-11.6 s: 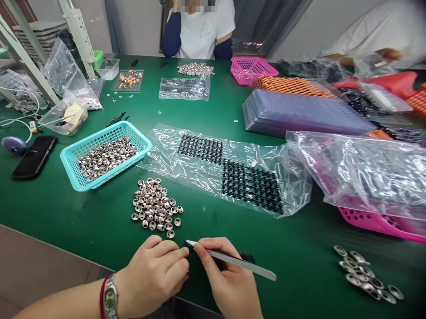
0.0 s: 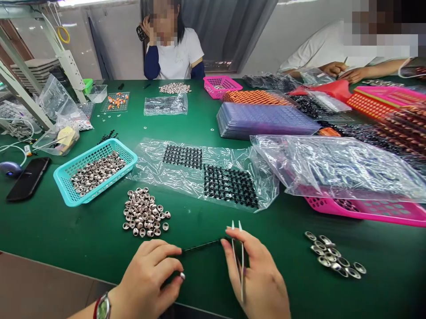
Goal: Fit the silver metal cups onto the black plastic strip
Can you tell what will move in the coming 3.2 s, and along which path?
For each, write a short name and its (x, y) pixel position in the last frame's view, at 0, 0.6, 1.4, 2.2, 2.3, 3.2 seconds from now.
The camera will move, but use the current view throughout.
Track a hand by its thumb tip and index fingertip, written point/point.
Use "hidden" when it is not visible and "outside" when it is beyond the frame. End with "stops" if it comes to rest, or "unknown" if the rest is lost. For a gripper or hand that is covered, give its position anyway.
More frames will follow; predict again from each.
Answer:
metal tweezers: (239, 261) (242, 272) (305, 281) (291, 270) (289, 272) (278, 280)
black plastic strip: (200, 246) (202, 253) (197, 258) (196, 259) stops
silver metal cup: (182, 276) (184, 267) hidden hidden hidden hidden
left hand: (174, 267)/(183, 275) (184, 263)/(187, 264) (226, 286)/(223, 291) (230, 283)/(225, 286) (229, 283)/(225, 287) (225, 283)/(228, 283)
right hand: (222, 243)/(222, 235) (228, 246)/(222, 244) (256, 257)/(248, 267) (241, 246)/(243, 252) (238, 243)/(240, 255) (235, 250)/(235, 259)

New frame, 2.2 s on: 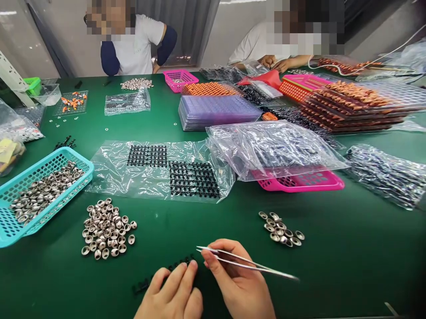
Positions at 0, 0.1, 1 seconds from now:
metal tweezers: (248, 263) (246, 266) (236, 280)
right hand: (204, 249)/(208, 253) (202, 247)/(207, 257) (199, 255)/(200, 265)

